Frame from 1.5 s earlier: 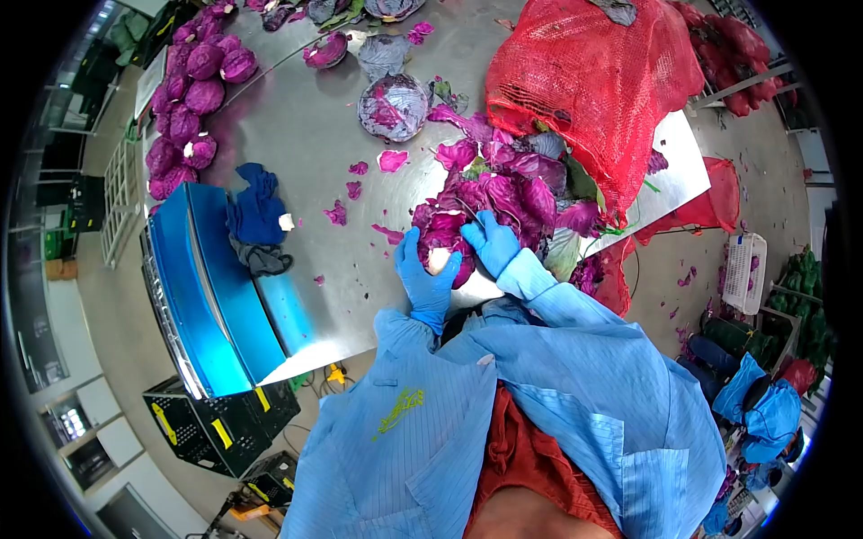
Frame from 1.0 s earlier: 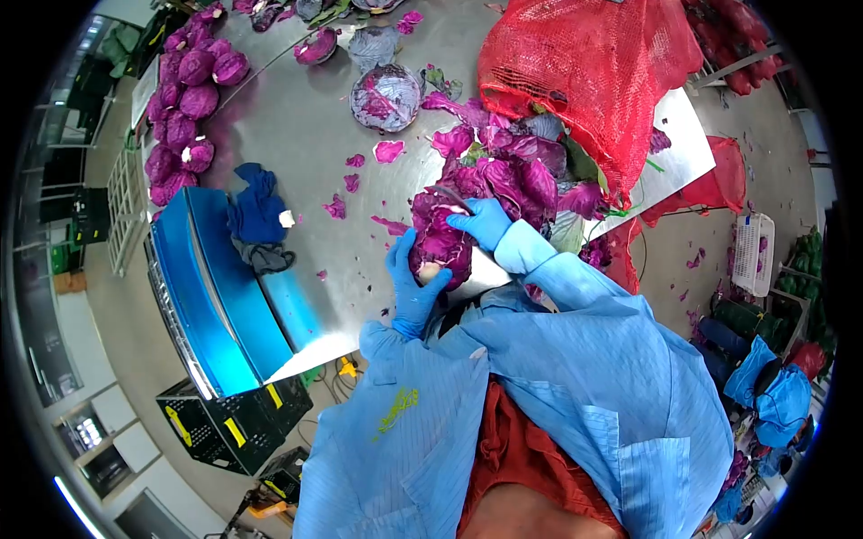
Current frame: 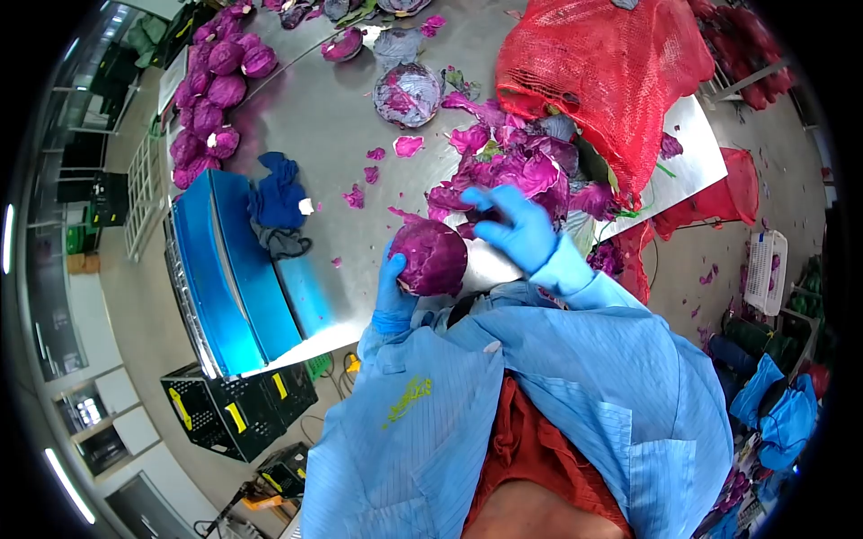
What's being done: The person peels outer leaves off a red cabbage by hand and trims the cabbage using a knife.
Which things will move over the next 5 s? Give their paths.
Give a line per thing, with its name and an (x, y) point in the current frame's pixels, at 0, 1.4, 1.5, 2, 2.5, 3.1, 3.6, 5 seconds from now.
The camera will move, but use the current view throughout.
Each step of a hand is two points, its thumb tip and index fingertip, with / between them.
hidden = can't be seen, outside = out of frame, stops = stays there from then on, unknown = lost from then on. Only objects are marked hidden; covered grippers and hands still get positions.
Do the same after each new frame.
red cabbage head: (429, 257) (457, 271) (457, 272) (459, 273) (458, 274) (457, 272) (459, 249) (428, 225)
curved knife: (483, 213) (484, 250) (485, 248) (488, 252) (486, 249) (489, 272) (499, 293) (496, 219)
left hand: (398, 255)/(410, 232) (435, 262)/(445, 242) (435, 263)/(446, 244) (436, 264)/(449, 247) (435, 268)/(448, 250) (434, 264)/(445, 247) (427, 235)/(449, 226) (391, 222)/(425, 207)
right hand: (478, 232)/(471, 199) (477, 289)/(467, 252) (480, 290)/(470, 253) (481, 293)/(472, 253) (481, 293)/(475, 255) (477, 288)/(489, 271) (499, 301)/(502, 292) (488, 239)/(485, 194)

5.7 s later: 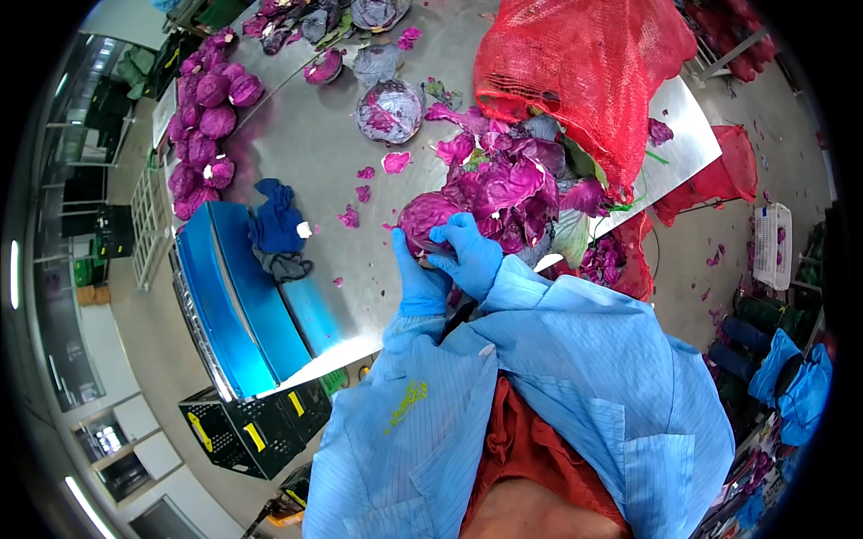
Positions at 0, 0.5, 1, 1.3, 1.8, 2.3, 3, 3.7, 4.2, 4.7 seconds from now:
red cabbage head: (429, 224) (427, 226) (441, 246) (444, 256) (443, 254) (437, 251) (440, 253) (420, 249) (415, 254) (432, 252)
curved knife: hidden hidden hidden hidden (459, 244) (452, 241) (491, 209) (500, 232) (491, 233) (472, 217)
left hand: (392, 231)/(426, 216) (387, 229)/(422, 213) (399, 243)/(433, 223) (436, 259)/(418, 226) (451, 261)/(412, 220) (440, 255)/(415, 240) (412, 255)/(428, 238) (378, 250)/(420, 226) (415, 256)/(424, 235) (386, 248)/(419, 225)
right hand: (431, 261)/(437, 235) (451, 262)/(453, 232) (476, 203)/(479, 201) (500, 186)/(502, 160) (461, 255)/(450, 225) (449, 250)/(442, 229) (463, 215)/(460, 224) (489, 225)/(473, 235) (477, 234)/(466, 242) (457, 223)/(446, 216)

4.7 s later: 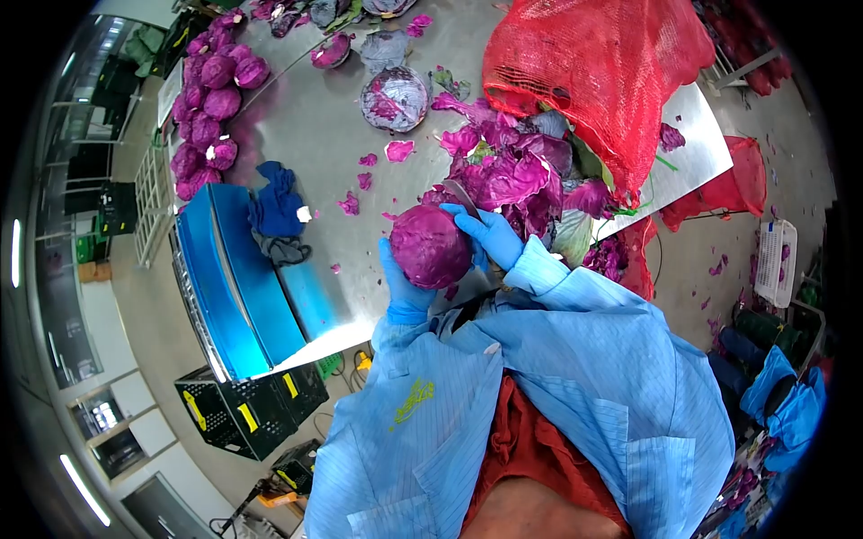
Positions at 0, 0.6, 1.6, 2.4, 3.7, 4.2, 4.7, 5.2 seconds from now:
red cabbage head: (430, 245) (436, 241) (440, 250) (434, 242) (404, 258) (421, 250) (438, 237) (440, 236)
curved knife: (472, 213) (484, 225) (486, 223) (491, 229) (492, 217) (481, 214) (460, 251) (462, 254)
left hand: (383, 239)/(418, 217) (391, 243)/(418, 222) (422, 259)/(408, 224) (407, 247)/(410, 222) (368, 259)/(411, 229) (401, 251)/(400, 227) (458, 252)/(404, 217) (461, 255)/(406, 214)
right hand: (456, 218)/(446, 209) (467, 206)/(446, 201) (470, 208)/(450, 213) (477, 239)/(451, 206) (470, 240)/(464, 228) (481, 225)/(473, 233) (467, 260)/(469, 257) (468, 261)/(472, 257)

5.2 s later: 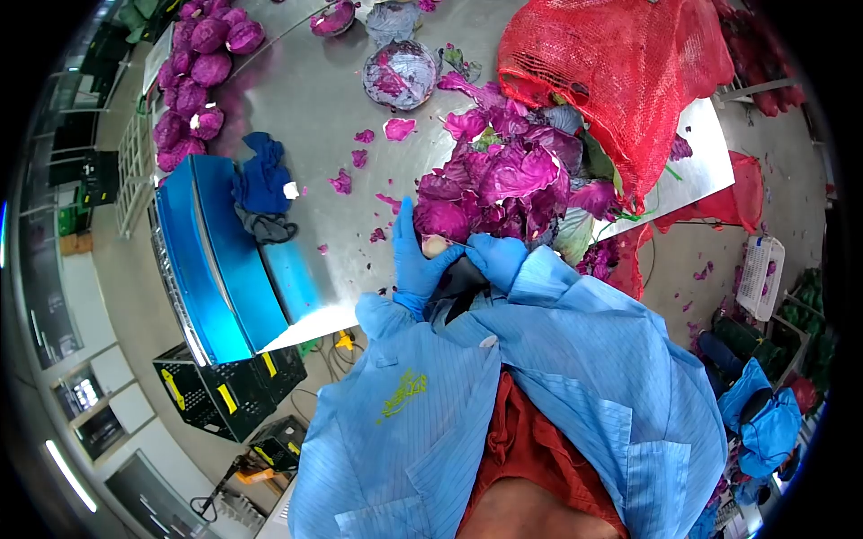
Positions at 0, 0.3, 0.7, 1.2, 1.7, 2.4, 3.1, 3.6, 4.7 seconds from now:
red cabbage head: (441, 226) (444, 226) (445, 224) (443, 221) (439, 206) (446, 217) (426, 252) (426, 253) (432, 260)
curved knife: (461, 245) (464, 244) (467, 243) (470, 234) (464, 217) (458, 217) (452, 218) (434, 223) (435, 216)
left hand: (461, 248)/(406, 200) (465, 246)/(410, 202) (464, 243)/(410, 203) (463, 236)/(409, 202) (460, 220)/(402, 198) (462, 232)/(413, 199) (437, 280)/(393, 232) (424, 253)/(399, 227) (435, 272)/(412, 227)
right hand: (467, 254)/(471, 249) (471, 256)/(476, 250) (482, 259)/(478, 248) (478, 248)/(485, 242) (469, 226)/(477, 224) (481, 177)/(482, 186) (435, 239)/(436, 202) (436, 240)/(434, 215) (437, 223)/(441, 212)

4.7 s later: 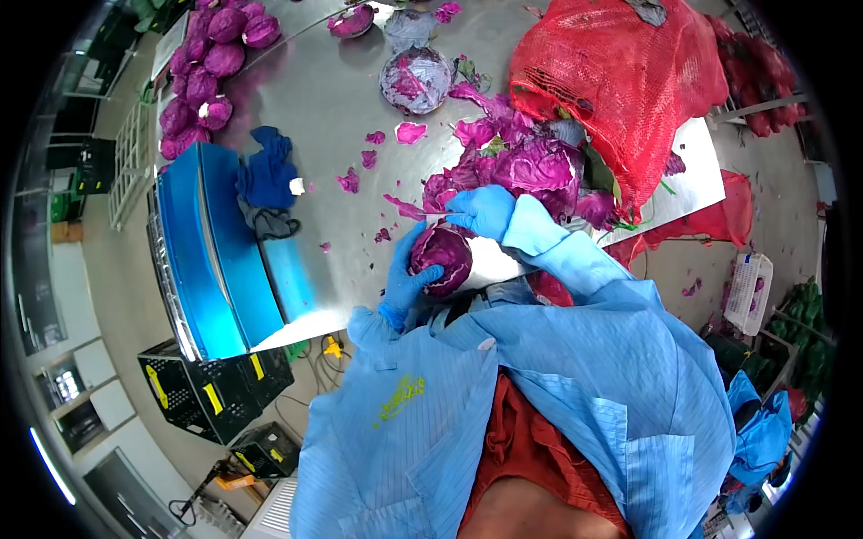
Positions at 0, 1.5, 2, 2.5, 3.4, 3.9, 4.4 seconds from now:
curved knife: (445, 216) (569, 196) (619, 212) (441, 225) (443, 240) (452, 247) (473, 242)
purple cabbage leaf: (456, 226) (538, 181) (573, 184) (542, 177) stops
left hand: (443, 271)/(422, 226) (420, 274)/(410, 229) (430, 254)/(415, 220) (429, 260)/(417, 227) (426, 246)/(423, 228) (432, 247)/(426, 229) (412, 229)/(417, 223)
right hand: (448, 222)/(450, 213) (559, 190)/(562, 189) (595, 206)/(600, 196) (466, 235)/(447, 224) (447, 262)/(431, 230) (445, 263)/(442, 244) (466, 273)/(468, 264)

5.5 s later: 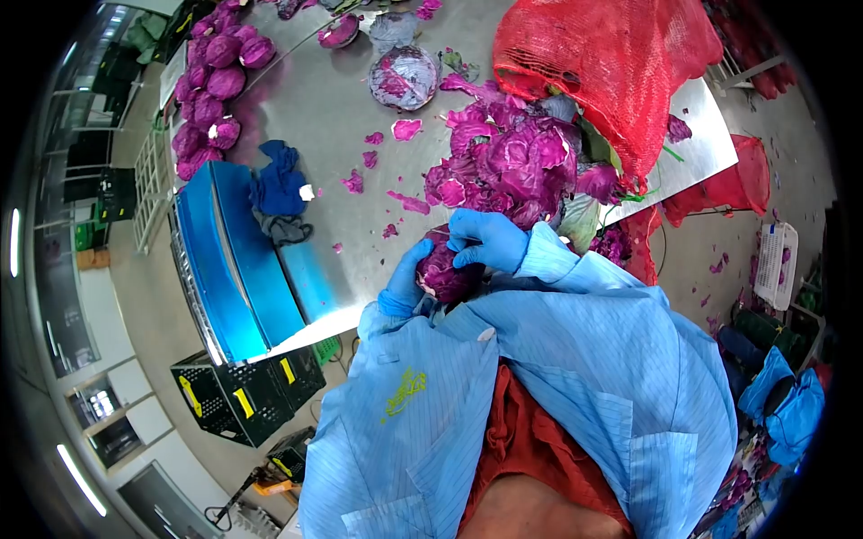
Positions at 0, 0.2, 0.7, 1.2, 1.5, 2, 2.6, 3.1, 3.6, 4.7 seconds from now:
red cabbage head: (448, 267) (449, 267) (442, 261) (445, 263) (448, 262) (440, 239) (445, 220) (454, 217) stops
curved knife: (458, 239) (472, 253) (466, 218) (474, 215) (491, 237) (469, 217) (474, 184) (472, 225) (467, 226) (469, 217)
left hand: (428, 243)/(451, 237) (428, 244)/(450, 238) (401, 238)/(440, 231) (409, 242)/(443, 234) (420, 243)/(447, 233) (472, 264)/(452, 218) (454, 239)/(418, 194) (463, 229)/(418, 192) (464, 229)/(417, 194) (464, 215)/(419, 190)
right hand: (456, 265)/(457, 247) (466, 274)/(469, 257) (460, 243)/(441, 216) (466, 241)/(468, 233) (484, 252)/(479, 244) (458, 238)/(459, 205) (462, 206)/(470, 199) (481, 237)/(482, 232) (475, 238)/(477, 235) (480, 229)/(484, 223)

